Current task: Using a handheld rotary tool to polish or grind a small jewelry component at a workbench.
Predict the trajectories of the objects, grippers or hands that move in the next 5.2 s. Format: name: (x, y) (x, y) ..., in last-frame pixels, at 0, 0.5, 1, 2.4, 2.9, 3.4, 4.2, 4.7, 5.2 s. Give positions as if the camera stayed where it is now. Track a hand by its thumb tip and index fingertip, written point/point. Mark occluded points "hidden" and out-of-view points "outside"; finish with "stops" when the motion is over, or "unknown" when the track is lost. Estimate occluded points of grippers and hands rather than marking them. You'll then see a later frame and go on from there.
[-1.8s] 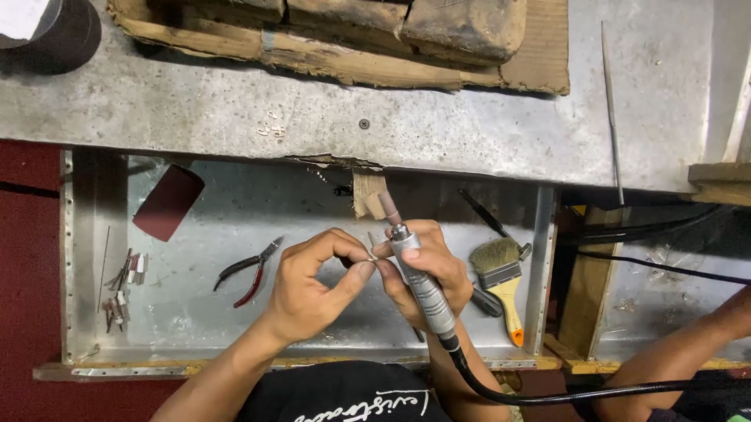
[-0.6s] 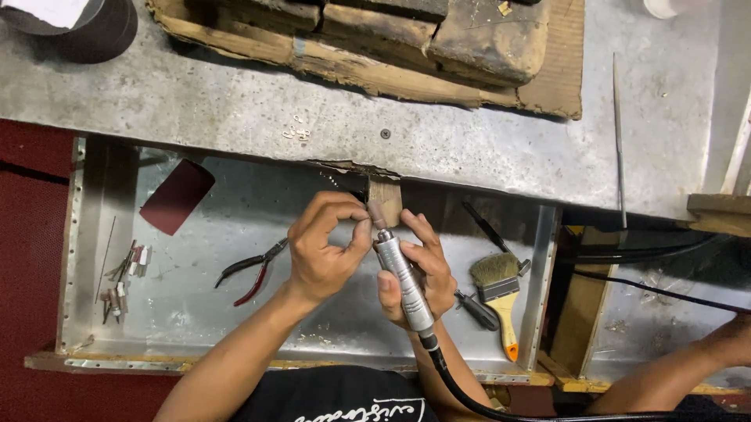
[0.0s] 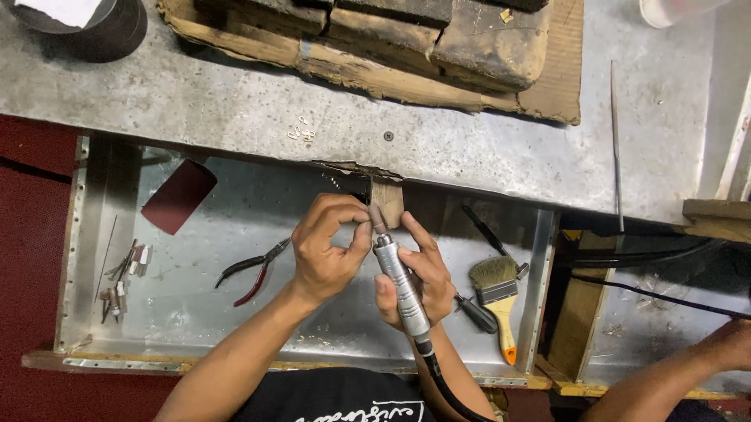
silver rotary tool handpiece: (402, 288) (401, 288) (411, 282) (400, 294) (400, 296) (402, 295) (406, 292) (418, 287) (425, 291)
tiny metal jewelry piece: (371, 220) (370, 218) (375, 229) (369, 218) (369, 219) (370, 219) (370, 221) (377, 234) (383, 261)
left hand: (366, 214)/(366, 218) (363, 217)/(364, 219) (371, 228)/(367, 229) (365, 218)/(364, 222) (366, 219)/(362, 222) (365, 218)/(366, 221) (365, 218)/(368, 219) (370, 235)/(375, 237) (381, 261)/(383, 257)
right hand: (379, 275)/(399, 251) (377, 274)/(399, 251) (386, 268)/(409, 238) (381, 283)/(399, 262) (382, 285)/(398, 265) (383, 283)/(401, 262) (385, 279)/(405, 257) (384, 272)/(410, 255) (389, 259)/(412, 261)

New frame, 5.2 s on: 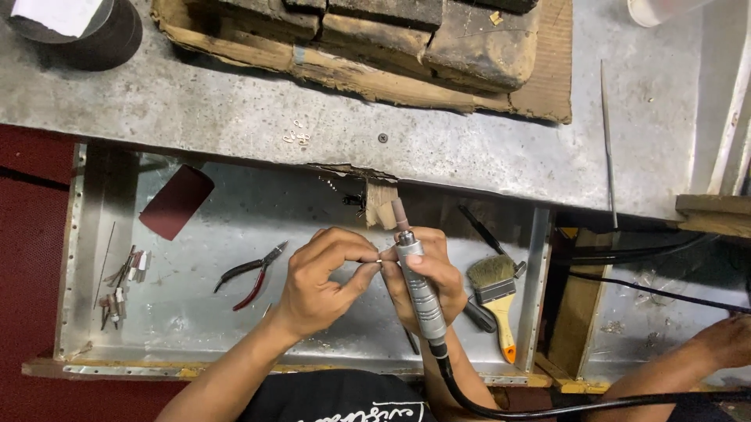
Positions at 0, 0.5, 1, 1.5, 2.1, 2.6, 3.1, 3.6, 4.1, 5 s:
silver rotary tool handpiece: (421, 290) (407, 292) (394, 295) (392, 293) (392, 291) (396, 299) (392, 302) (397, 295) (412, 289) (420, 289)
tiny metal jewelry piece: (379, 260) (363, 218) (359, 218) (362, 217) (365, 220) (365, 219) (363, 221) (367, 222) (370, 228) (375, 241)
left hand: (377, 260)/(379, 257) (361, 215)/(360, 218) (362, 216)/(359, 221) (359, 216)/(357, 219) (363, 218)/(362, 221) (362, 217)/(363, 221) (361, 225)/(359, 219) (364, 218)/(363, 221) (366, 226)/(367, 229) (373, 238)/(371, 241)
right hand: (385, 258)/(407, 259) (386, 278)/(401, 256) (372, 282)/(388, 260) (369, 278)/(389, 258) (369, 278)/(393, 257) (372, 286)/(394, 265) (375, 292)/(395, 273) (375, 280)/(396, 262) (382, 278)/(409, 259) (384, 286)/(405, 258)

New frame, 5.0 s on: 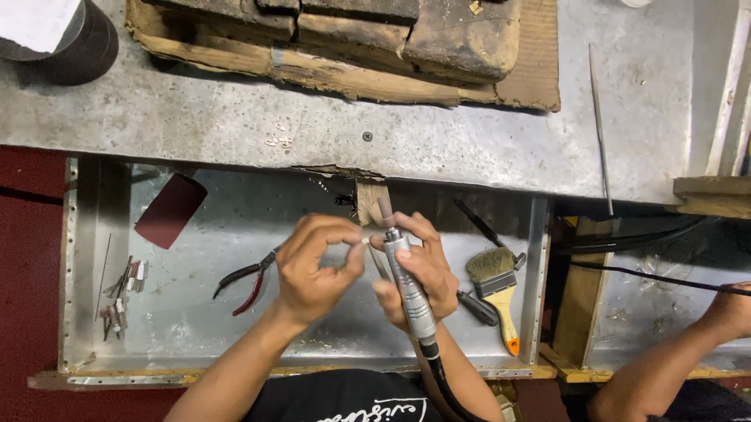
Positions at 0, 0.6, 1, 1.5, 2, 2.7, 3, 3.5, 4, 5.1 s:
silver rotary tool handpiece: (410, 287) (397, 289) (394, 291) (394, 292) (396, 298) (397, 296) (396, 293) (394, 291) (393, 292) (405, 286)
tiny metal jewelry piece: (365, 240) (355, 215) (354, 215) (355, 216) (356, 223) (357, 221) (356, 219) (357, 220) (356, 221) (361, 230)
left hand: (362, 238)/(361, 241) (350, 210)/(350, 214) (349, 209)/(352, 214) (349, 211)/(352, 215) (352, 220)/(353, 225) (347, 215)/(353, 223) (345, 215)/(350, 221) (346, 215)/(352, 222) (349, 216)/(351, 222) (354, 227)/(356, 230)

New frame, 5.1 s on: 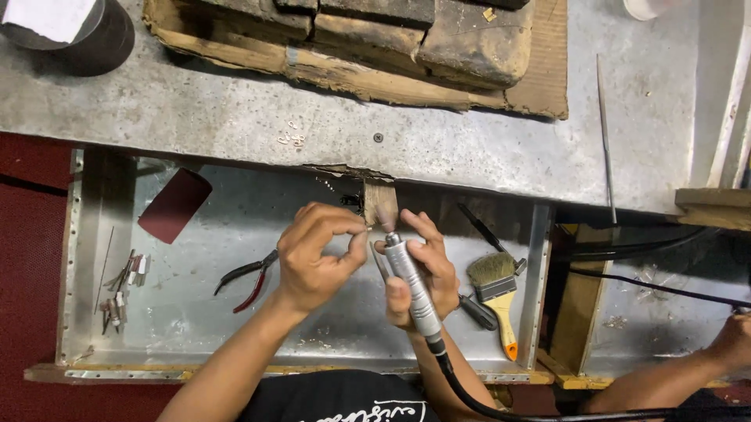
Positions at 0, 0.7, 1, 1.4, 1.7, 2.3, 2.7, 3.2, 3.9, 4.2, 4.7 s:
silver rotary tool handpiece: (412, 287) (394, 288) (395, 289) (400, 285) (398, 286) (397, 287) (401, 294) (403, 294) (418, 284) (408, 281) (402, 298)
right hand: (389, 283)/(405, 245) (371, 275)/(391, 254) (372, 276)/(392, 255) (376, 271)/(395, 251) (374, 273)/(394, 252) (374, 272)/(393, 251) (377, 281)/(393, 260) (381, 281)/(398, 260) (394, 272)/(414, 245) (380, 270)/(403, 242) (379, 286)/(396, 263)

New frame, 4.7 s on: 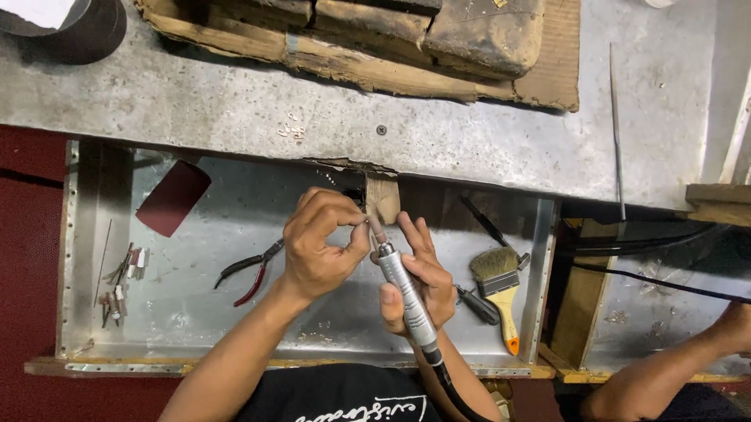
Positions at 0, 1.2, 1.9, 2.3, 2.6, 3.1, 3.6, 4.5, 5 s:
silver rotary tool handpiece: (406, 297) (407, 301) (406, 295) (423, 280) (433, 276) (440, 270) (410, 285) (402, 279) (392, 281)
tiny metal jewelry piece: (367, 219) (365, 222) (367, 223) (379, 249) (387, 255) (393, 250) (360, 216) stops
left hand: (360, 215)/(362, 224) (361, 218)/(365, 223) (361, 217)/(364, 224) (369, 240)/(371, 249) (383, 257)/(385, 260) (396, 258)/(395, 258) (358, 217)/(352, 218) (365, 215)/(359, 215) (361, 217)/(352, 217)
right hand: (382, 284)/(400, 260) (384, 289)/(401, 264) (383, 284)/(399, 259) (385, 265)/(405, 246) (395, 253)/(418, 237) (407, 249)/(431, 233) (384, 281)/(398, 245) (374, 269)/(395, 240) (365, 271)/(385, 243)

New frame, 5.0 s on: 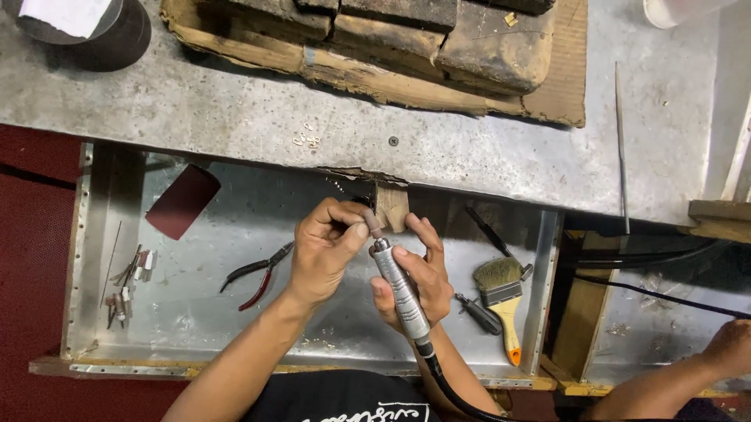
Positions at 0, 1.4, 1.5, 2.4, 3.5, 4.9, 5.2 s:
silver rotary tool handpiece: (400, 290) (419, 287) (420, 289) (401, 293) (428, 288) (406, 291) (407, 292)
tiny metal jewelry piece: (366, 222) (381, 237) (383, 240) (366, 220) (388, 253) (367, 218) (367, 218)
left hand: (370, 226)/(361, 226) (383, 241)/(377, 241) (387, 244)/(381, 239) (364, 218)/(364, 224) (382, 253)/(387, 254) (363, 221)/(364, 227) (365, 221)/(366, 225)
right hand: (374, 280)/(393, 252) (389, 277)/(416, 246) (387, 280)/(417, 248) (371, 281)/(394, 252) (382, 260)/(415, 259) (379, 288)/(401, 257) (380, 286)/(402, 257)

